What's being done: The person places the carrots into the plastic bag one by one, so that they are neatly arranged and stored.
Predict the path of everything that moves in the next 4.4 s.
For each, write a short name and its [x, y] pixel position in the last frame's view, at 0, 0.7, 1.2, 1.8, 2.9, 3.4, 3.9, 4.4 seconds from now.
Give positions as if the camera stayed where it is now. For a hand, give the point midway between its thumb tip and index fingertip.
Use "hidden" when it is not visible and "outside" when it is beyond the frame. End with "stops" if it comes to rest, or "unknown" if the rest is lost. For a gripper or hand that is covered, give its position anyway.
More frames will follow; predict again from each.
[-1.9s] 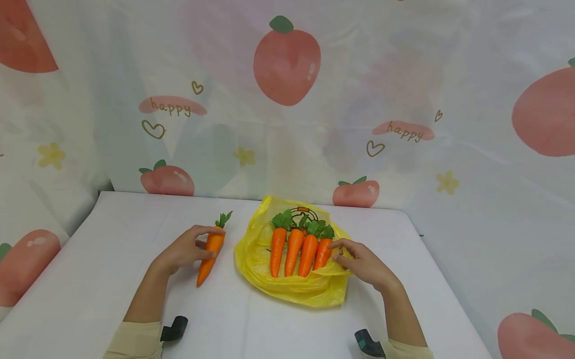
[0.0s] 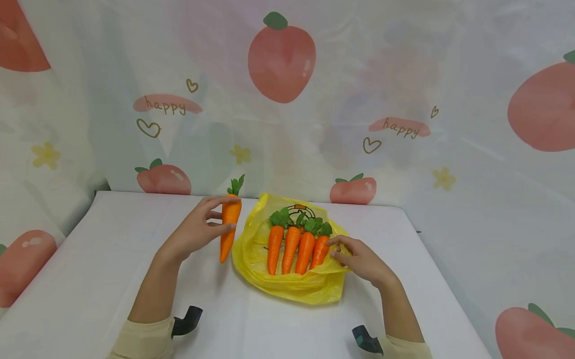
orange carrot with green leaves: [229, 224] [245, 226] [260, 229] [272, 235] [282, 241] [275, 238] [267, 237] [263, 239]
left hand: [248, 214] [265, 216] [280, 220] [292, 227] [301, 232] [293, 229] [286, 226] [279, 228]

